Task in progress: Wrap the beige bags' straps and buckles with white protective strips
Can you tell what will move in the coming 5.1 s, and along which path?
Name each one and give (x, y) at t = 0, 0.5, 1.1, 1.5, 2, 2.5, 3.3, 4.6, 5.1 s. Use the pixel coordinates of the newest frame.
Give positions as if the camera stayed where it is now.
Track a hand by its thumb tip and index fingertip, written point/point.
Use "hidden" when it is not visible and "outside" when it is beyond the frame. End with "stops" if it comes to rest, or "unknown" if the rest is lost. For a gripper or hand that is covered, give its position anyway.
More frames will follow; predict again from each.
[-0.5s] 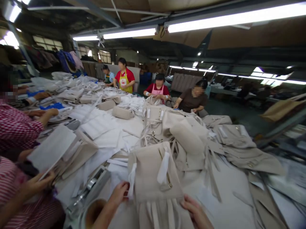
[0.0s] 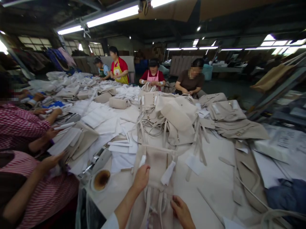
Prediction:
left hand: (147, 169)/(150, 170) (169, 173)/(168, 178) (172, 173)/(172, 180) (171, 173)/(172, 179) (170, 174)/(171, 179) (168, 172)/(166, 179) (174, 180)/(169, 182) (172, 179)/(166, 182) (171, 179)/(166, 183)

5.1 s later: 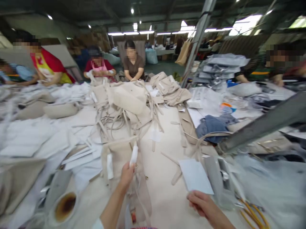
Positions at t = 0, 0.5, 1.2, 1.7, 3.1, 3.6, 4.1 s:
beige bag with straps: (125, 177) (125, 177) (125, 177) (125, 177) (124, 176) (123, 172) (111, 140)
white protective wrap: (134, 156) (134, 158) (134, 161) (134, 161) (141, 157) (141, 156) hidden
left hand: (134, 163)/(132, 168) (136, 167)/(135, 169) (133, 164)/(136, 169) (133, 165)/(132, 162) (105, 186)/(106, 185) (105, 172)/(104, 173) unknown
right hand: (185, 195)/(189, 204) (134, 168)/(136, 171) (136, 171)/(136, 167) (131, 170)/(133, 169) (136, 163)/(143, 156) (136, 165)/(139, 161) (122, 116)/(123, 112)

